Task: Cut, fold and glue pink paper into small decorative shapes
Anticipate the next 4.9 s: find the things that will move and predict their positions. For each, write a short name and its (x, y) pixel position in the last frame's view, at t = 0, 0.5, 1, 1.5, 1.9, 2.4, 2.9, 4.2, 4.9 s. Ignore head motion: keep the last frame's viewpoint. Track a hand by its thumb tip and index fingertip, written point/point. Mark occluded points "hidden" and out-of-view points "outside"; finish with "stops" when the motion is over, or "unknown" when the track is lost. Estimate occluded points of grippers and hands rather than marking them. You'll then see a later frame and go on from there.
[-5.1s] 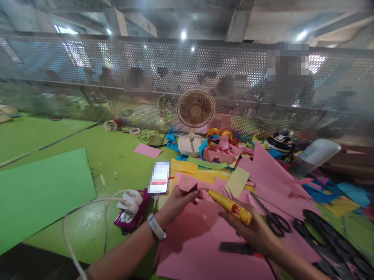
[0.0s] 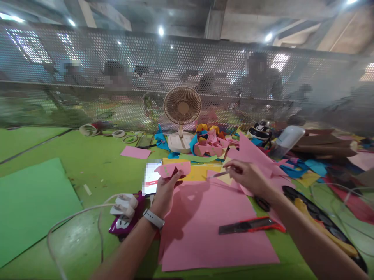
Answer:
metal tweezers: (224, 173) (218, 166) (211, 170) (209, 170) (209, 171) (206, 175) (204, 178) (204, 177) (202, 186)
right hand: (229, 169)/(225, 169) (211, 164)/(211, 169) (208, 166)/(208, 171) (207, 167)/(207, 172) (207, 168)/(206, 172) (203, 175)/(202, 176) (201, 180)/(198, 180) (201, 180)/(198, 180) (199, 191)/(194, 188)

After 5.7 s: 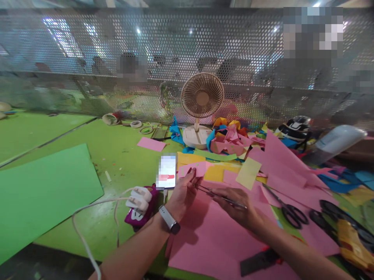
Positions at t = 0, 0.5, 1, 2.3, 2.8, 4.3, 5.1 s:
small decorated pink paper cutout: (192, 170) (193, 170) (195, 171) (196, 173) (196, 172) (197, 173) (200, 174)
metal tweezers: (222, 198) (223, 197) (225, 196) (245, 180) (245, 183) (247, 177) (249, 177)
left hand: (195, 170)/(194, 169) (196, 170)/(195, 170) (198, 171)/(196, 171) (208, 180)/(206, 176) (208, 180)/(207, 176) (209, 181)/(208, 179) (213, 183)/(212, 184)
right hand: (217, 201)/(210, 193) (217, 198)/(211, 192) (217, 196)/(213, 191) (237, 177)/(234, 172) (236, 180)/(233, 175) (240, 173)/(239, 170) (240, 174)/(237, 170)

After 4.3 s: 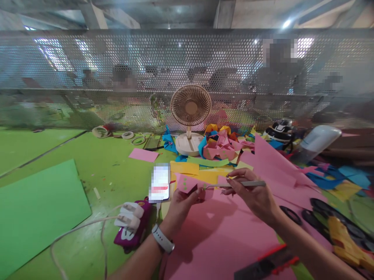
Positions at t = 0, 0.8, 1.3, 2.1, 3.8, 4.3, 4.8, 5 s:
yellow hot glue gun: (345, 242) (345, 242) (345, 242) (345, 242) hidden hidden (293, 217) (247, 207)
metal tweezers: (236, 184) (238, 185) (238, 185) (226, 171) (233, 189) stops
left hand: (201, 191)/(201, 188) (206, 192)/(205, 193) (205, 193)/(207, 195) (208, 194)/(205, 185) (198, 186)/(196, 185) (196, 185)/(195, 187) (198, 187)/(199, 188) (199, 187)/(198, 189)
right hand: (230, 181)/(230, 177) (230, 181)/(228, 177) (230, 181)/(227, 177) (215, 192)/(213, 184) unknown

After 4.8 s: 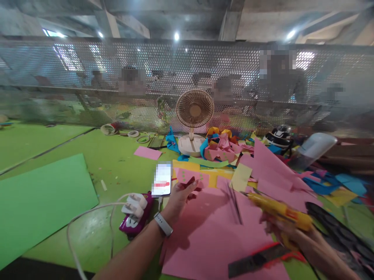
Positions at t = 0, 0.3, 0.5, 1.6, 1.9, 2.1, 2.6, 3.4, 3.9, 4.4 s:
yellow hot glue gun: (285, 213) (242, 201) (239, 199) (237, 200) (237, 200) (237, 201) (238, 202) (238, 204) (238, 208) (330, 234)
left hand: (198, 183)/(199, 185) (199, 183)/(198, 185) (202, 184)/(203, 187) (203, 186)/(205, 188) (202, 185)/(205, 187) (203, 185)/(204, 187) (203, 186)/(204, 187) (203, 188)/(204, 186) (206, 190)/(206, 184) (199, 182)/(198, 182)
right hand: (274, 221)/(266, 221) (228, 209)/(223, 200) (226, 207)/(220, 195) (223, 209)/(221, 204) (224, 209)/(226, 209) (226, 208)/(223, 202) (225, 209)/(222, 204) (224, 210)/(221, 204) (228, 213)/(230, 212) (322, 243)/(329, 231)

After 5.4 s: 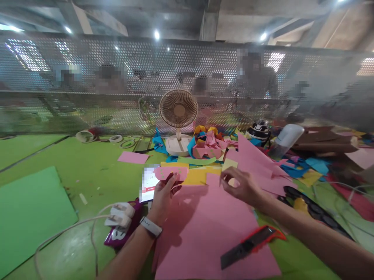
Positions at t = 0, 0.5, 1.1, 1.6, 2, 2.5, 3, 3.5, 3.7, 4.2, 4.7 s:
small decorated pink paper cutout: (171, 173) (171, 173) (171, 175) (170, 174) (170, 174) (171, 174) (175, 176) (179, 177) stops
metal tweezers: (221, 180) (219, 177) (207, 185) (199, 178) (197, 177) (201, 175) (220, 169) (216, 175) stops
left hand: (177, 177)/(176, 175) (176, 176)/(175, 175) (177, 177)/(175, 175) (176, 175)/(175, 173) (176, 176)/(175, 172) (177, 176)/(176, 173) (181, 178)/(180, 179) (186, 180)/(186, 182) (188, 181)/(187, 185) stops
right hand: (223, 180)/(221, 180) (212, 179)/(208, 170) (202, 187)/(201, 192) (199, 182)/(191, 177) (197, 181)/(190, 175) (200, 177)/(194, 174) (215, 165)/(213, 166) (210, 170)/(208, 172) stops

